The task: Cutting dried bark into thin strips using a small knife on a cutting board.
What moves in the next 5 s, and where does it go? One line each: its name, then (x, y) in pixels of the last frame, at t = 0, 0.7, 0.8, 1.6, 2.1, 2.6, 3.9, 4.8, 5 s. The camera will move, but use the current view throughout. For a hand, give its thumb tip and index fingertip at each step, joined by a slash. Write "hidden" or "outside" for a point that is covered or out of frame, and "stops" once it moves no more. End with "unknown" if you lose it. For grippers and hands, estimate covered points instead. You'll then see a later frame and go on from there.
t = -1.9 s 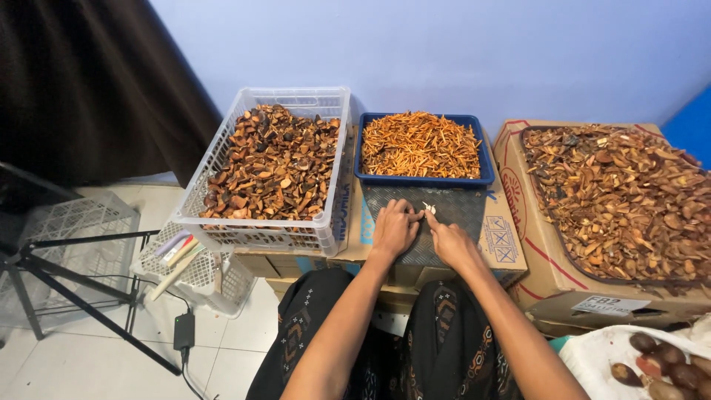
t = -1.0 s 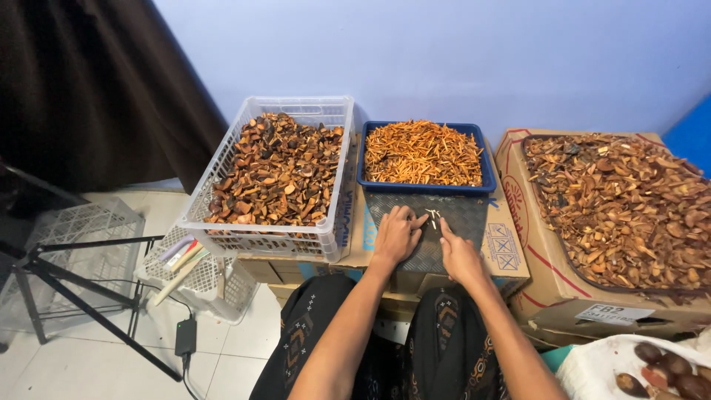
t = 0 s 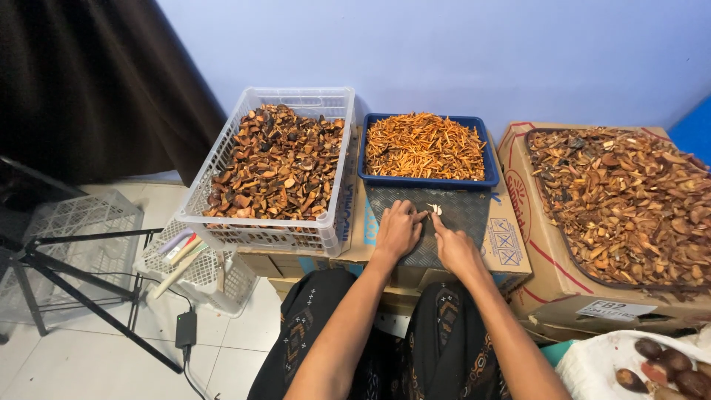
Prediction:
small knife with green handle: (433, 216) (434, 221) (436, 225) (441, 216) (419, 212) (444, 212) (451, 213) (444, 217) (441, 220)
left hand: (419, 225)/(425, 215) (420, 226)/(424, 215) (419, 225)/(423, 216) (413, 217)/(417, 210) (411, 215)/(415, 208) (404, 212)/(401, 183) (416, 220)/(418, 216) stops
right hand: (438, 237)/(430, 216) (437, 245)/(431, 226) (441, 250)/(434, 230) (439, 242)/(439, 223) (427, 236)/(419, 213) (444, 222)/(446, 212) (446, 222)/(444, 219) (452, 241)/(446, 222) (448, 244)/(441, 224)

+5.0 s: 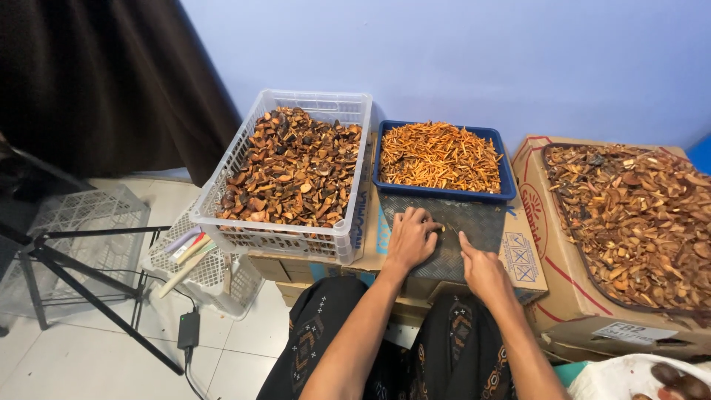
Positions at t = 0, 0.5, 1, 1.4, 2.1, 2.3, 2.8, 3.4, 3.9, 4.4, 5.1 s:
right hand: (466, 257)/(459, 237) (463, 258)/(454, 239) (457, 254)/(448, 232) (458, 250)/(450, 230) (455, 247)/(448, 230) (454, 246)/(447, 228) (459, 252)/(454, 237) (459, 250)/(455, 233) (464, 247)/(457, 230) (464, 251)/(454, 237) (461, 251)/(452, 232)

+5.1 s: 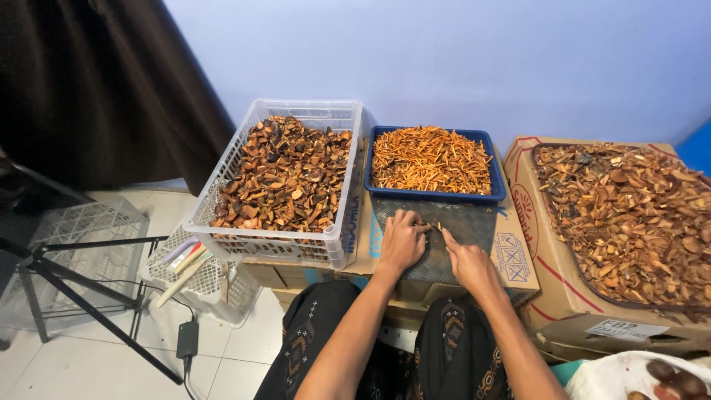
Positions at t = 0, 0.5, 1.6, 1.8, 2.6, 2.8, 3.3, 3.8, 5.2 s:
small knife with green handle: (443, 231) (443, 230) (443, 230) (443, 230) (442, 230) (441, 231) (440, 230) (447, 246) (509, 243)
left hand: (421, 237)/(428, 231) (421, 238)/(428, 231) (421, 237)/(428, 233) (421, 237)/(428, 233) (421, 237)/(428, 233) (421, 237)/(428, 233) (422, 237)/(427, 234) (422, 235)/(427, 231) (396, 217)/(406, 211)
right hand: (452, 252)/(442, 233) (451, 252)/(443, 235) (447, 249)/(441, 235) (450, 249)/(442, 236) (449, 248)/(441, 236) (447, 248)/(440, 234) (444, 244)/(438, 230) (449, 260)/(446, 250) (505, 261)/(512, 243)

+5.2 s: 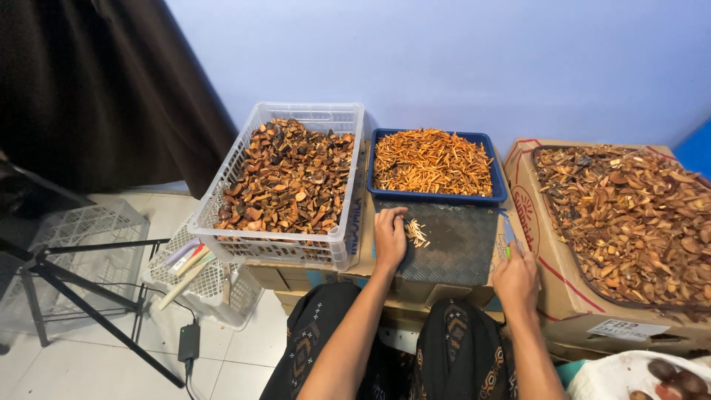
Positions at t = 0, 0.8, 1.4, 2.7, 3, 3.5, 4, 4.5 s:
bunch of thin bark strips: (417, 233) (417, 233) (408, 231) (419, 166) (423, 176) (423, 176) hidden hidden
left hand: (397, 218)/(407, 213) (401, 239)/(407, 224) (404, 231)/(402, 232) (410, 171)/(412, 157) (415, 185)/(415, 175) (403, 184)/(404, 172) (408, 220)/(411, 218) (400, 215)/(399, 218)
right hand: (505, 261)/(512, 243) (424, 255)/(427, 232) (410, 241)/(408, 230) (424, 174)/(422, 160) (438, 175)/(433, 170) (441, 189)/(437, 175) (412, 242)/(414, 222) (415, 233)/(412, 231)

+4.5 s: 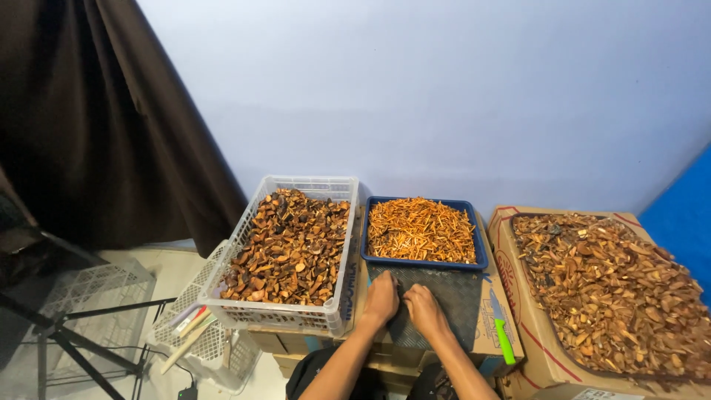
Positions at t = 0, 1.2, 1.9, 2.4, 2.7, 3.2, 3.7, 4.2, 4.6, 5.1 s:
few loose bark slivers: (401, 294) (407, 301) (436, 235) hidden hidden hidden hidden hidden hidden hidden
dark brown bark chunk: hidden hidden hidden hidden hidden hidden (313, 264) (394, 299) (406, 284) (402, 287)
left hand: (392, 282)/(392, 284) (397, 313)/(400, 301) (366, 304)/(371, 298) (287, 264)/(285, 254) (286, 262)/(287, 250) (289, 264)/(290, 257) (310, 271)/(309, 253) (398, 303)/(398, 292) (405, 287)/(407, 276) (406, 291)/(405, 282)
right hand: (406, 299)/(404, 297) (411, 308)/(409, 302) (432, 247)/(437, 222) (340, 259)/(335, 255) (314, 253)/(311, 241) (313, 254)/(311, 245) (325, 265)/(320, 256) (455, 300)/(454, 293) (497, 324)/(510, 320) (490, 325)/(497, 325)

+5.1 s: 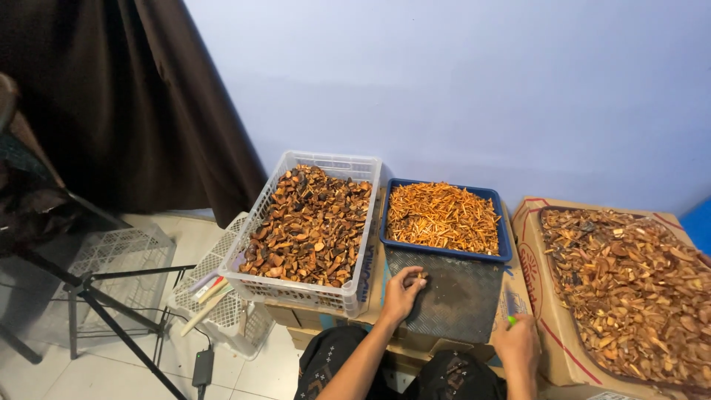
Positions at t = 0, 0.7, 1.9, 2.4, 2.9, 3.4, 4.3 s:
small knife with green handle: (512, 316) (426, 278) (431, 291) (425, 288) stops
right hand: (509, 320)/(516, 320) (429, 284)/(431, 270) (425, 290)/(428, 268) stops

